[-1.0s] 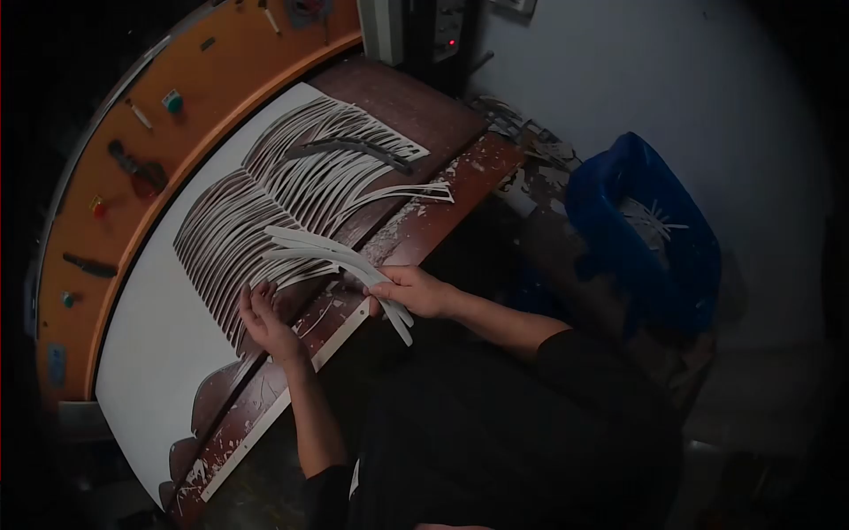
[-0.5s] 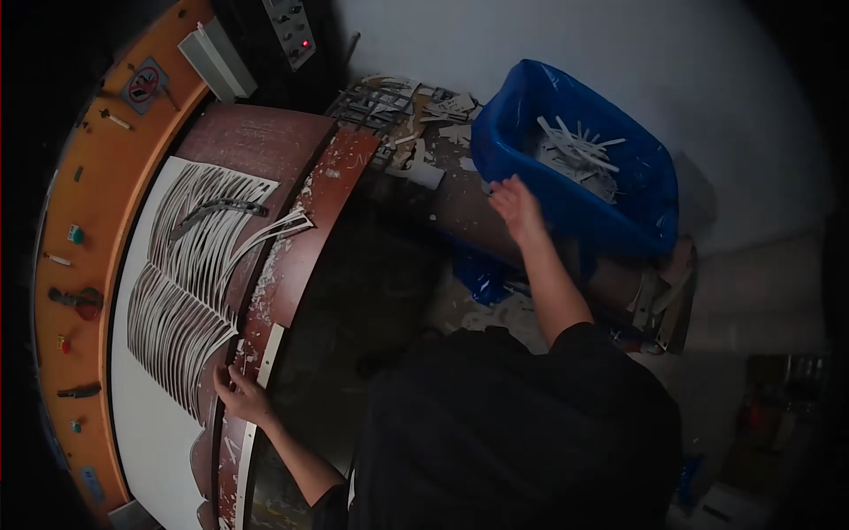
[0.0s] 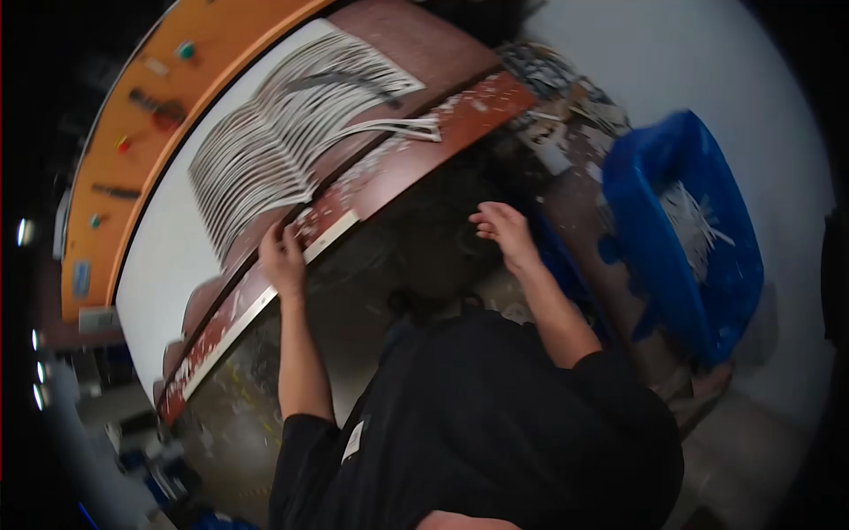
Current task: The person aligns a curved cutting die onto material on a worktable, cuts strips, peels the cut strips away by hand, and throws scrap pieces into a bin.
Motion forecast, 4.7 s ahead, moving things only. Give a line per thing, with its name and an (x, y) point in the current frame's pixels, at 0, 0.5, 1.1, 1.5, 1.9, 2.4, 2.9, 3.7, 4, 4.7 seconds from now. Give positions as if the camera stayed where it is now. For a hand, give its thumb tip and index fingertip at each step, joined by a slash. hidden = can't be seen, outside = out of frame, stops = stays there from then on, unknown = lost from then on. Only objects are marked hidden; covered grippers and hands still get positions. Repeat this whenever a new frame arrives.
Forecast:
dark curved cutting die: (345, 78) (345, 78) (345, 78) (343, 68) (289, 84) (179, 293) (177, 307) (187, 290) stops
left hand: (289, 227)/(279, 222) (256, 259)/(252, 253) (181, 339)/(173, 333) (185, 342)/(177, 336) (182, 341)/(177, 336) (181, 346)/(176, 342) (175, 337)/(169, 336) (180, 330)/(173, 329) stops
right hand: (486, 207)/(479, 206) (347, 147)/(358, 132) (381, 86)/(402, 67) (383, 74)/(400, 61) (329, 96)/(347, 79) (190, 288)/(189, 277) (190, 293)/(185, 282) (212, 286)/(209, 275) (210, 277)/(207, 266) (214, 279)/(209, 268)

